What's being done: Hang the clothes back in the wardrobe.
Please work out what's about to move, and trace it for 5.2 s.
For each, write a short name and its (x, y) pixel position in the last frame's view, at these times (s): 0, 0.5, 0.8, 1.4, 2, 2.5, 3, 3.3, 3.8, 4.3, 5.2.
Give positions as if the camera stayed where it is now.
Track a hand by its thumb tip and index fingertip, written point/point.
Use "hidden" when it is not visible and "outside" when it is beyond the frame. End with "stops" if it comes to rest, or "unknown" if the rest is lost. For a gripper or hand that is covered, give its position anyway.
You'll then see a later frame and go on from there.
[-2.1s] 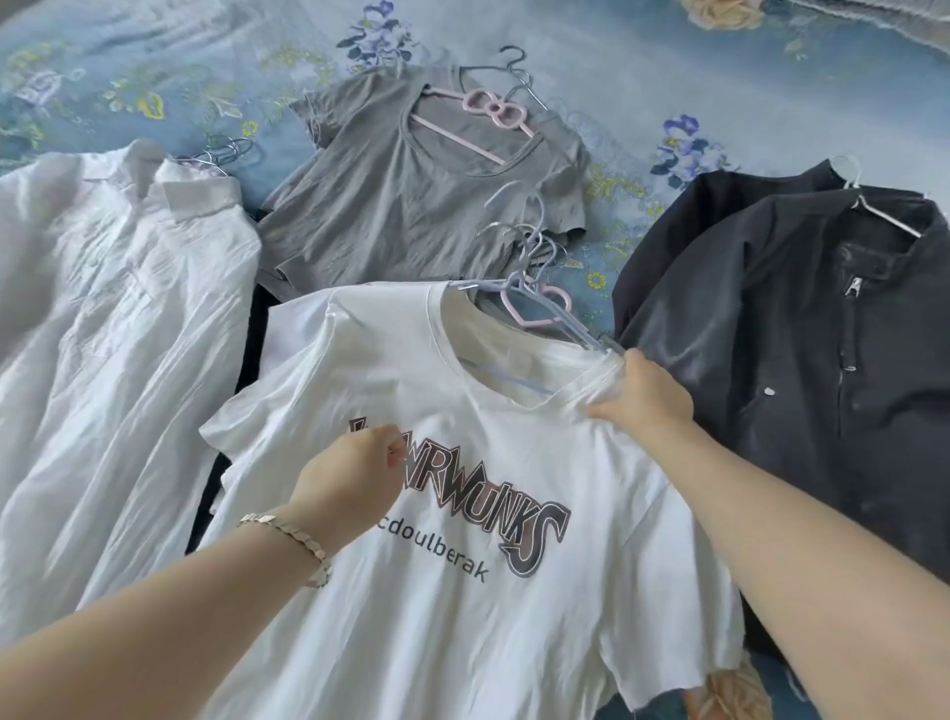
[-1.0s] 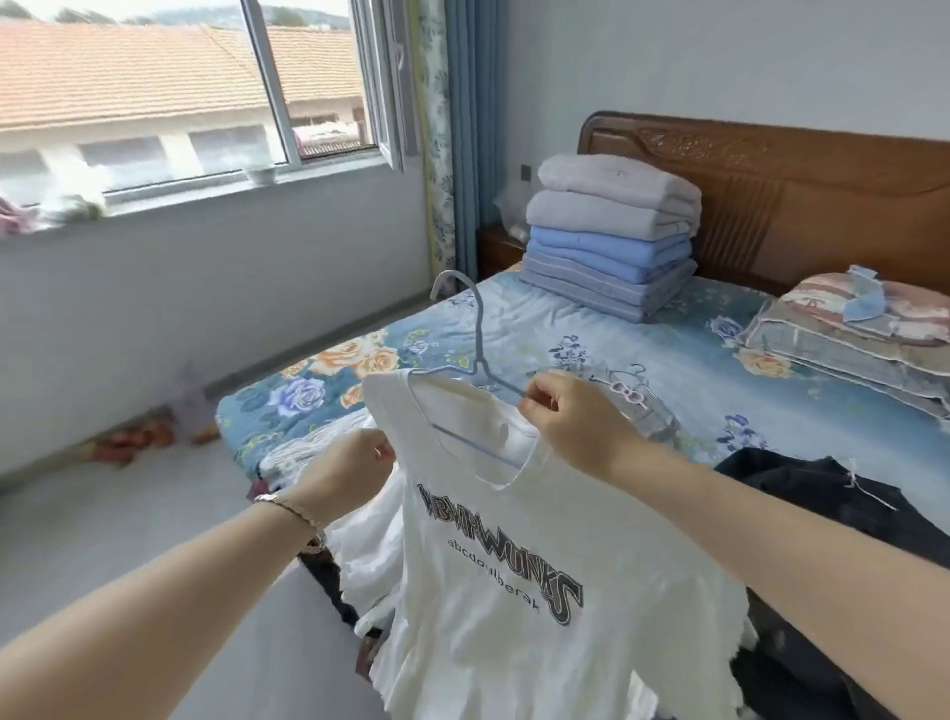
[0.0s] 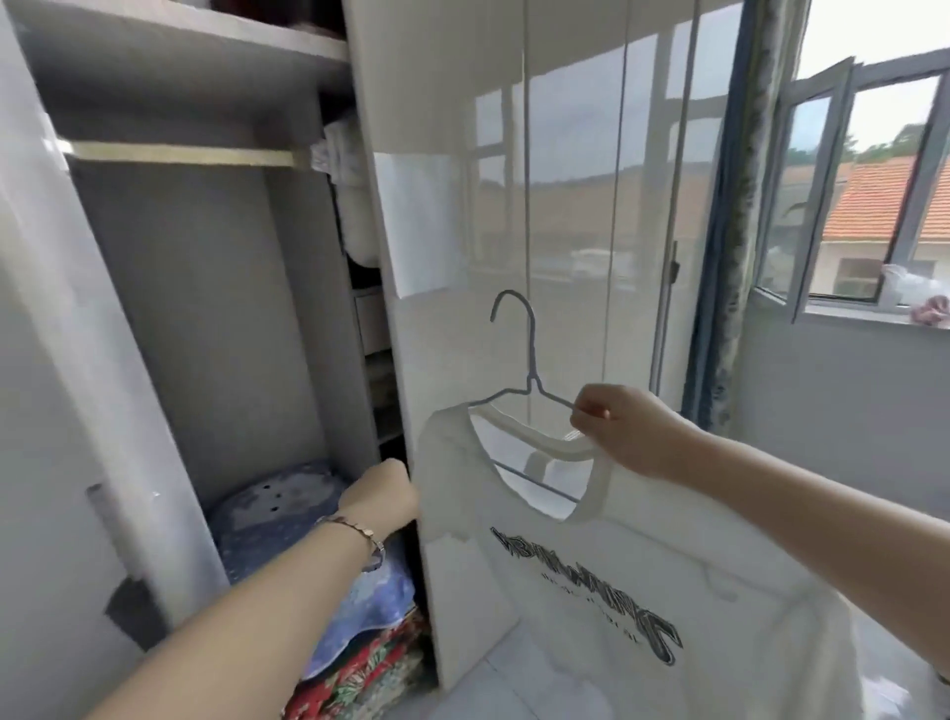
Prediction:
white T-shirt with black lettering and tree print, on hanger: (616, 594) (414, 479) (374, 397) (228, 303) (157, 342) (164, 344) (168, 353) stops
left hand: (409, 488)/(405, 493) (312, 430)/(311, 431) (264, 365)/(265, 372) (162, 286)/(163, 291) (112, 274)/(134, 276) (142, 248)/(144, 246) (256, 342)/(260, 351) (414, 384)/(414, 393) (844, 530)/(846, 539) outside outside
right hand: (573, 412)/(581, 432) (392, 342)/(402, 351) (336, 292)/(345, 295) (179, 189)/(193, 197) (108, 235)/(104, 228) (119, 231)/(124, 250) (297, 337)/(302, 345) (448, 385)/(447, 393) outside outside unknown

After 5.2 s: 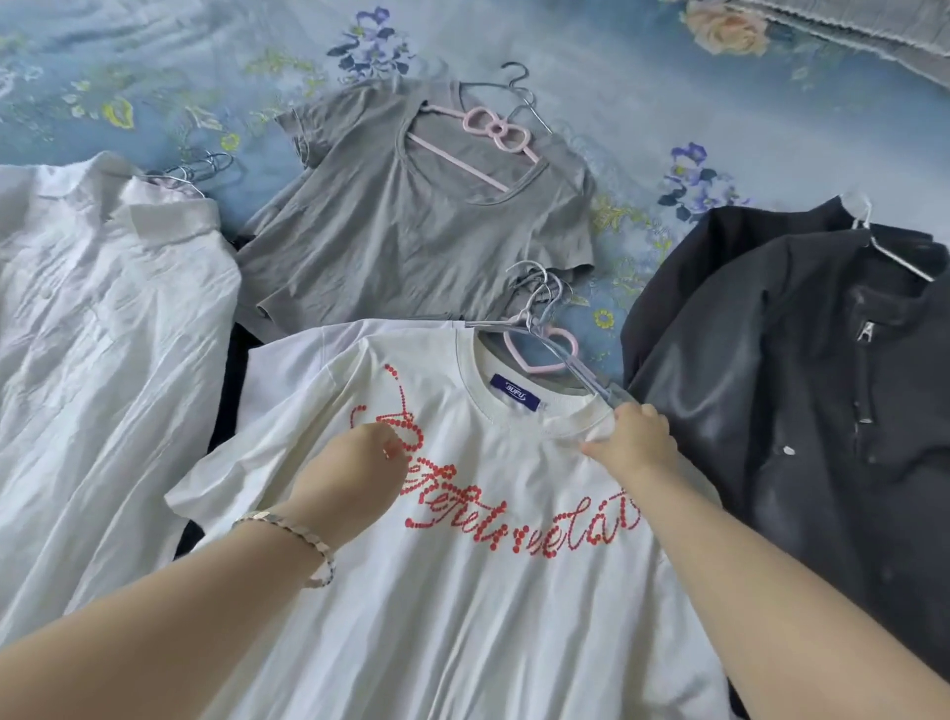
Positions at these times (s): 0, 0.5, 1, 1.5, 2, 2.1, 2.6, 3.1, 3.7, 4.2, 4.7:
white T-shirt with red script, on hanger: (475, 549) (475, 551) (468, 564) outside hidden hidden hidden hidden hidden hidden hidden
left hand: (385, 441)/(397, 458) (364, 456)/(380, 469) (274, 503)/(300, 516) unknown
right hand: (580, 438)/(616, 414) (576, 437)/(598, 394) (561, 413)/(584, 454) unknown

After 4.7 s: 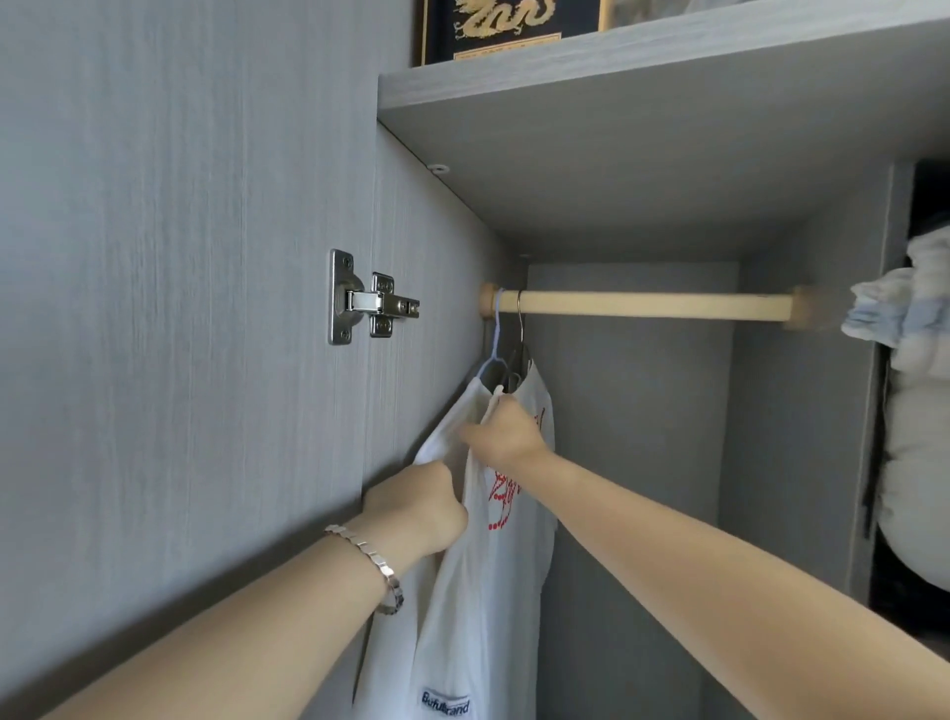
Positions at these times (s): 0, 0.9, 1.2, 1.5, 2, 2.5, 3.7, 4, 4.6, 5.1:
white T-shirt with red script, on hanger: (497, 557) (494, 583) stops
left hand: (443, 504)/(442, 521) outside unknown
right hand: (470, 430)/(481, 430) outside unknown

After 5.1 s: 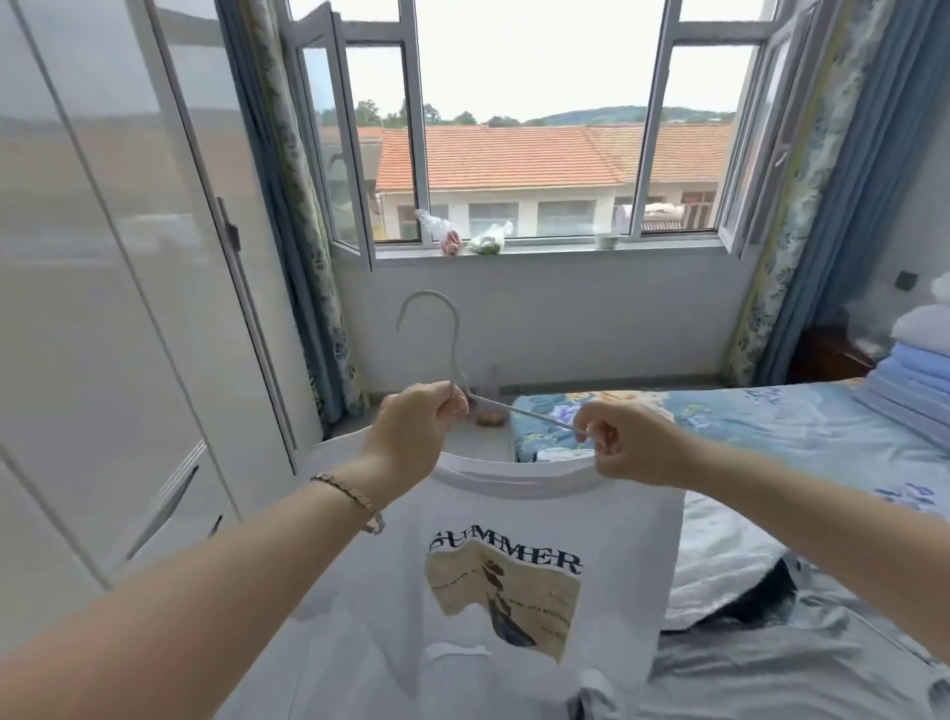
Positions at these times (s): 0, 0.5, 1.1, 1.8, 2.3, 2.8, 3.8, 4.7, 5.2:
white SUMMER T-shirt, on hanger: (497, 594) (376, 582) (388, 545) (231, 555) outside hidden hidden hidden hidden
left hand: (450, 394)/(460, 417) (299, 391)/(308, 413) (297, 363)/(307, 385) outside unknown
right hand: (608, 450)/(587, 449) (420, 447)/(408, 416) (379, 373)/(382, 383) (52, 448)/(114, 427) outside unknown

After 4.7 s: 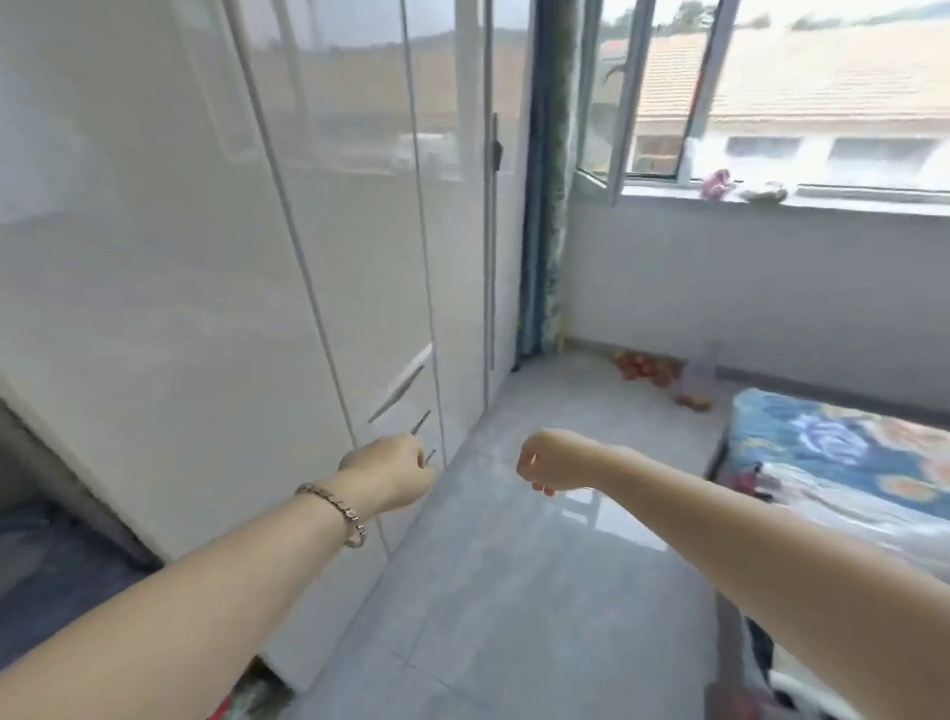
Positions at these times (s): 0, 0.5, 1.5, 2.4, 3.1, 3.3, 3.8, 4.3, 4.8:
gray T-shirt with black tag, on blue hanger: hidden outside outside outside outside outside (694, 474) (95, 499) outside
left hand: (420, 467)/(415, 482) outside outside outside outside/(943, 521) (743, 413)/(744, 425) (355, 466)/(373, 473) outside outside
right hand: (528, 468)/(527, 485) outside outside outside outside outside (586, 317)/(651, 346) outside outside

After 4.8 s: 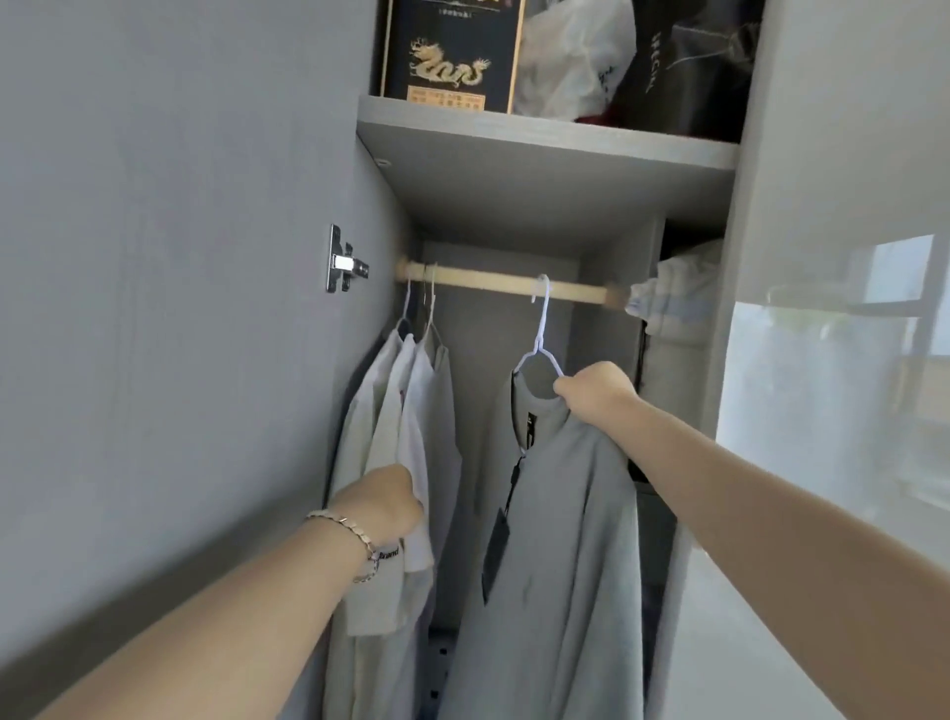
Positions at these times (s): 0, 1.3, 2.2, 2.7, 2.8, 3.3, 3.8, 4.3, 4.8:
gray T-shirt with black tag, on blue hanger: (549, 564) (440, 506) stops
left hand: (403, 502)/(401, 512) (517, 648)/(517, 669) unknown
right hand: (565, 388)/(581, 395) (628, 661)/(633, 687) unknown

